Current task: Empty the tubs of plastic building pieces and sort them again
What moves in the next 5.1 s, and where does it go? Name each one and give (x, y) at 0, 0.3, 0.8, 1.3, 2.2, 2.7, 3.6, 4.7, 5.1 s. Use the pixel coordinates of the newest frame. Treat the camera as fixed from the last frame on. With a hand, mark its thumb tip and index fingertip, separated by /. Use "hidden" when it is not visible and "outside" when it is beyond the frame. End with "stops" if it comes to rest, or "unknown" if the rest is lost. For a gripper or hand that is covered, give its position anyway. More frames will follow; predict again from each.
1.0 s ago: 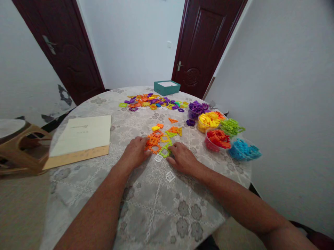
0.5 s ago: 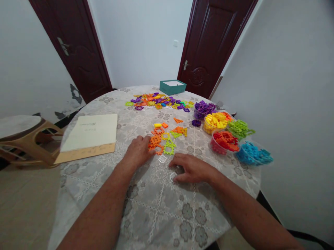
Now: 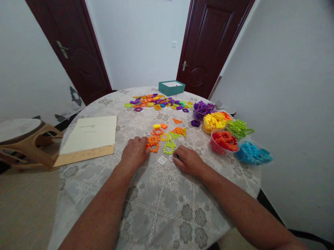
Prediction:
bunch of lime green building pieces: (169, 147) (169, 147) (167, 151) (172, 148) (174, 146) (174, 148) (169, 147) (158, 139) (155, 137)
bunch of orange building pieces: (153, 143) (152, 142) (154, 143) (154, 143) (152, 140) (153, 141) (150, 135) stops
left hand: (147, 148)/(146, 142) (147, 148)/(144, 142) (156, 159)/(152, 143) (156, 151)/(152, 137) (152, 150)/(156, 146) (151, 147)/(153, 141) (168, 148)/(167, 148) (159, 144)/(159, 140) (155, 141)/(154, 138)
right hand: (174, 159)/(173, 157) (173, 156)/(172, 145) (170, 158)/(167, 151) (174, 152)/(173, 146) (176, 149)/(176, 143) (176, 150)/(175, 143) (173, 151)/(171, 148) (184, 141)/(180, 135) (174, 141)/(175, 141)

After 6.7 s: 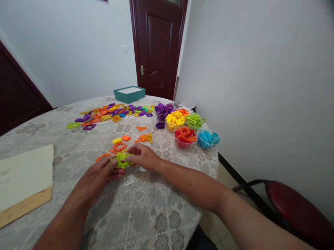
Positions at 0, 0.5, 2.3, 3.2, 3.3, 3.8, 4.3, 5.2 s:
bunch of lime green building pieces: (122, 160) (149, 135) (194, 116) (197, 116) (196, 116) (193, 118) stops
bunch of orange building pieces: (104, 156) (104, 156) (104, 156) (104, 156) (104, 156) (111, 164) (114, 167) (117, 165)
left hand: (121, 160)/(123, 159) (119, 158)/(121, 156) (123, 160)/(124, 159) (81, 160)/(83, 158) (74, 160)/(75, 159) (111, 171)/(107, 159) (116, 173)/(115, 164) (117, 169)/(118, 157)
right hand: (124, 160)/(126, 153) (151, 137)/(150, 129) (195, 112)/(196, 113) (194, 118)/(195, 111) (194, 118)/(195, 110) (170, 143)/(164, 137) (125, 172)/(119, 165) (128, 168)/(123, 160)

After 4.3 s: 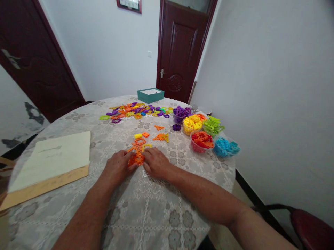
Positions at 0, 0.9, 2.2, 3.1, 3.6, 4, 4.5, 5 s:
bunch of orange building pieces: (137, 157) (140, 156) (134, 160) (116, 150) (116, 151) (114, 153) (118, 153) (131, 154)
left hand: (137, 163)/(136, 155) (140, 159)/(140, 149) (138, 157)/(141, 150) (117, 153)/(115, 142) (116, 150)/(115, 142) (115, 150)/(115, 142) (116, 150)/(118, 142) (127, 153)/(128, 143)
right hand: (144, 163)/(140, 156) (147, 160)/(144, 152) (142, 164)/(139, 162) (127, 178)/(129, 169) (131, 171)/(133, 169) (136, 166)/(135, 164) (141, 159)/(139, 155) (142, 151)/(138, 153)

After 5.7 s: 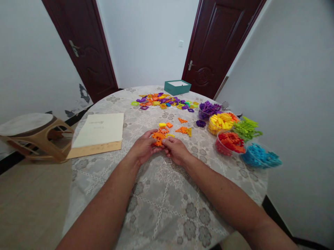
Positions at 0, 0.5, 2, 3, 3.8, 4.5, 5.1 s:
bunch of orange building pieces: (159, 138) (143, 133) (151, 137) (154, 135) (156, 139) (156, 141) (163, 141)
left hand: (159, 141)/(159, 130) (143, 136)/(142, 125) (151, 136)/(151, 128) (153, 138)/(154, 128) (162, 141)/(163, 135) (163, 141)/(158, 131) (168, 143)/(166, 135)
right hand: (161, 140)/(164, 144) (187, 132)/(183, 129) (172, 135)/(168, 129) (159, 141)/(159, 135) (155, 147)/(155, 139) (156, 148)/(159, 143) (162, 148)/(165, 144)

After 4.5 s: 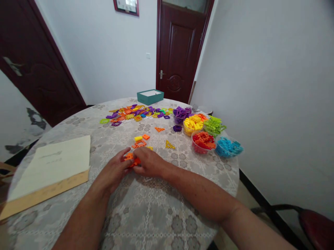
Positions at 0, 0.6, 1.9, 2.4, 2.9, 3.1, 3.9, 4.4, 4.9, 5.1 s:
bunch of orange building pieces: (131, 160) (138, 158) (201, 113) stops
yellow triangle piece: (170, 145) (170, 145) (170, 145) (170, 145) (170, 145) (170, 145) (170, 145) (168, 144) (152, 156) (143, 161)
left hand: (138, 159)/(133, 148) (143, 159)/(142, 150) unknown
right hand: (133, 167)/(135, 161) (139, 166)/(142, 161) (199, 114)/(202, 113) (199, 114)/(201, 114) (205, 101)/(205, 102) (207, 99)/(204, 100) (177, 154)/(173, 152) (168, 146)/(170, 146) (152, 150)/(153, 156) (144, 154)/(144, 160)

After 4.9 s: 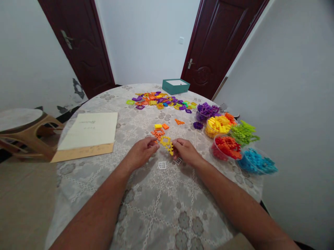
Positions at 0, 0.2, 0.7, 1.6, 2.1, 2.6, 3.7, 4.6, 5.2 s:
yellow square frame piece: (165, 140) (165, 140) (164, 139) (159, 143) (162, 146) (216, 120) (187, 127) (190, 123) (213, 118)
yellow triangle piece: (170, 147) (161, 149) (154, 141) (160, 149) (163, 152) (214, 125) (196, 128) (198, 127) (217, 123)
left hand: (159, 145)/(159, 140) (160, 146)/(160, 147) (152, 140)/(151, 137) (163, 145)/(163, 140) (165, 148)/(162, 138) (165, 147)/(162, 142) (166, 145)/(167, 139) (192, 125)/(185, 123) (214, 123)/(211, 117)
right hand: (171, 141)/(170, 147) (162, 143)/(162, 148) (165, 145)/(167, 142) (164, 145)/(161, 141) (167, 148)/(164, 144) (221, 120)/(219, 117) (182, 158)/(182, 159) (185, 160)/(185, 160) (198, 164)/(197, 164)

